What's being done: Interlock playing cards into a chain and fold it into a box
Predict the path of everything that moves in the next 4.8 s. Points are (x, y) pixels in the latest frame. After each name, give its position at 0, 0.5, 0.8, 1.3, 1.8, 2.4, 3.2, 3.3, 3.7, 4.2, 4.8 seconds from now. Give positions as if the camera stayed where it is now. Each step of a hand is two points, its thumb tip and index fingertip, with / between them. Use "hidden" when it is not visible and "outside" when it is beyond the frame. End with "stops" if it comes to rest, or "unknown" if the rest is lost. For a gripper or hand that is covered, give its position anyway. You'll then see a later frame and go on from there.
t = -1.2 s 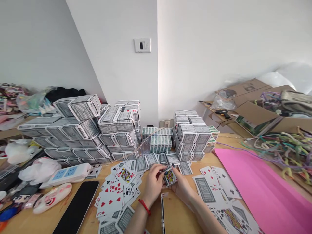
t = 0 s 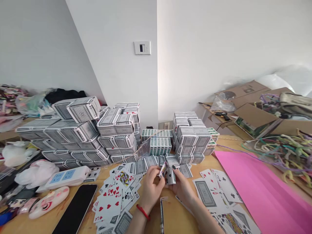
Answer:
left hand: (161, 177)/(163, 177) (168, 184)/(166, 186) (166, 182)/(164, 166) (165, 184)/(169, 168) (166, 184)/(169, 167) (164, 184)/(169, 167) (166, 187)/(170, 168) (167, 187)/(170, 168) (167, 188)/(171, 169) (167, 186)/(169, 167) (161, 172)/(165, 170)
right hand: (173, 169)/(168, 172) (174, 168)/(172, 173) (173, 169)/(172, 171) (170, 171)/(170, 167) (170, 170)/(170, 167) (170, 171)/(170, 166) (171, 173)/(170, 168) (171, 174)/(171, 169) (172, 174)/(171, 170) (170, 176)/(172, 168) (167, 180)/(174, 167)

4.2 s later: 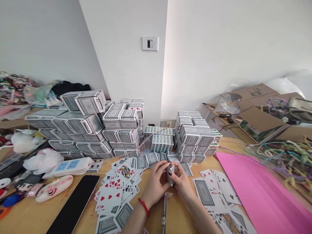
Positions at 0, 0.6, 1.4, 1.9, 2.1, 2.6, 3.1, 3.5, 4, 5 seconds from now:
folded grey-backed playing cards: (170, 174) (173, 172) (165, 172) (169, 168) (169, 169) (168, 170) (169, 172) (167, 170) stops
left hand: (167, 182)/(170, 164) (162, 169)/(165, 167) (165, 179)/(168, 168) (167, 179)/(166, 162) (169, 182)/(168, 164) (168, 182)/(168, 164) (167, 183)/(169, 166) (164, 179)/(166, 163) stops
right hand: (171, 173)/(172, 166) (167, 177)/(175, 165) (163, 183)/(170, 165) (173, 172)/(176, 157) (173, 172)/(175, 157) (172, 175)/(172, 160) (172, 175)/(170, 162) (172, 169)/(167, 166) (171, 169)/(170, 178) (168, 174)/(167, 165)

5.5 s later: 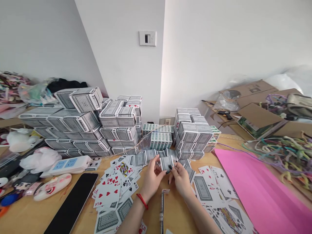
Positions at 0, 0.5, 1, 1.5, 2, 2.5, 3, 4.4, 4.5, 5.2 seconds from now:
folded grey-backed playing cards: (166, 163) (165, 163) (186, 175) (185, 175) (178, 182) (177, 184) (159, 188) stops
pair of playing cards with red poker label: hidden hidden (184, 195) (184, 195) (184, 199) (186, 200) (171, 174) (163, 163) (163, 163) (165, 160)
left hand: (163, 171)/(161, 159) (161, 167)/(161, 170) (147, 157)/(145, 155) (149, 158)/(149, 161) (152, 160)/(152, 163) (156, 163)/(156, 165) (164, 169)/(165, 172) (157, 164)/(158, 166) (158, 164)/(160, 164) (159, 165)/(160, 168)
right hand: (170, 166)/(170, 170) (168, 168)/(168, 171) (183, 170)/(182, 166) (191, 197)/(191, 175) (190, 185)/(185, 180) (189, 188)/(185, 184) (175, 169)/(173, 170) (174, 170)/(164, 166) (173, 171)/(163, 167) (172, 165)/(166, 163)

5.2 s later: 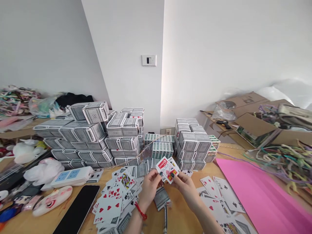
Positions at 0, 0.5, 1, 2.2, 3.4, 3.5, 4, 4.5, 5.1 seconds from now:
pair of playing cards with red poker label: (168, 170) (166, 182) (167, 178) (168, 177) (168, 181) stops
left hand: (162, 175)/(163, 178) (163, 180)/(163, 169) (163, 177)/(160, 168) (165, 178)/(165, 176) (163, 177)/(166, 176) (162, 176)/(166, 176) (165, 178)/(168, 177) (166, 178)/(169, 177) (167, 179)/(169, 179)
right hand: (175, 174)/(169, 173) (173, 180)/(169, 181) (173, 180)/(169, 179) (175, 177)/(172, 183) (174, 178)/(172, 183) (175, 178)/(173, 183) (175, 178)/(174, 183) (174, 179)/(175, 185) (176, 180)/(174, 186)

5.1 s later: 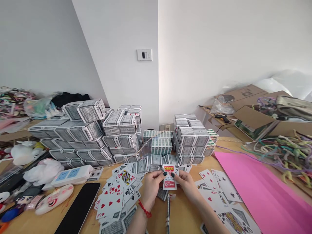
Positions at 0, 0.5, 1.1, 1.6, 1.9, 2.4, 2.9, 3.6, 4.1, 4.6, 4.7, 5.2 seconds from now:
pair of playing cards with red poker label: (169, 177) (168, 178) (167, 179) (168, 180) (168, 179) (171, 173) (170, 173) (168, 173) (168, 172) (168, 168) (166, 170) (169, 174)
left hand: (167, 173)/(168, 174) (163, 172)/(163, 178) (162, 171)/(164, 174) (162, 172)/(164, 181) (162, 171)/(164, 183) (164, 173)/(165, 182) (165, 173)/(167, 179) (162, 172)/(162, 175) (163, 175)/(164, 176) (163, 174)/(165, 175) (160, 173)/(161, 173) (163, 174)/(164, 176)
right hand: (175, 175)/(173, 180) (172, 176)/(174, 182) (171, 177)/(172, 183) (171, 178)/(174, 184) (171, 177)/(174, 183) (175, 172)/(176, 179) (175, 172)/(176, 178) (175, 171)/(171, 175) (174, 172)/(170, 173) (175, 172)/(171, 171) (174, 172)/(169, 171) (174, 174)/(175, 176)

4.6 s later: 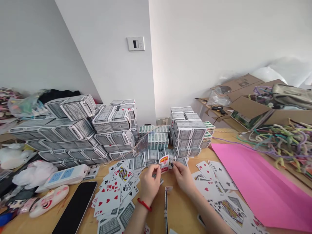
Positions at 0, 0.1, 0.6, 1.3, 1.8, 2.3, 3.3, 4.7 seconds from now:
pair of playing cards with red poker label: (164, 163) (162, 165) (166, 169) (159, 169) (156, 169) (165, 169) (166, 173) (164, 174)
left hand: (160, 169)/(162, 169) (157, 168)/(158, 168) (159, 170)/(160, 170) (165, 169)/(165, 167) (163, 166)/(163, 165) (159, 166)/(160, 160) (160, 168)/(162, 165) (162, 168)/(164, 161)
right hand: (171, 166)/(168, 165) (171, 166)/(166, 166) (171, 168)/(172, 170) (167, 174)/(169, 176) (165, 173)/(168, 178) (170, 168)/(170, 164) (171, 167)/(170, 167) (169, 167)/(168, 170)

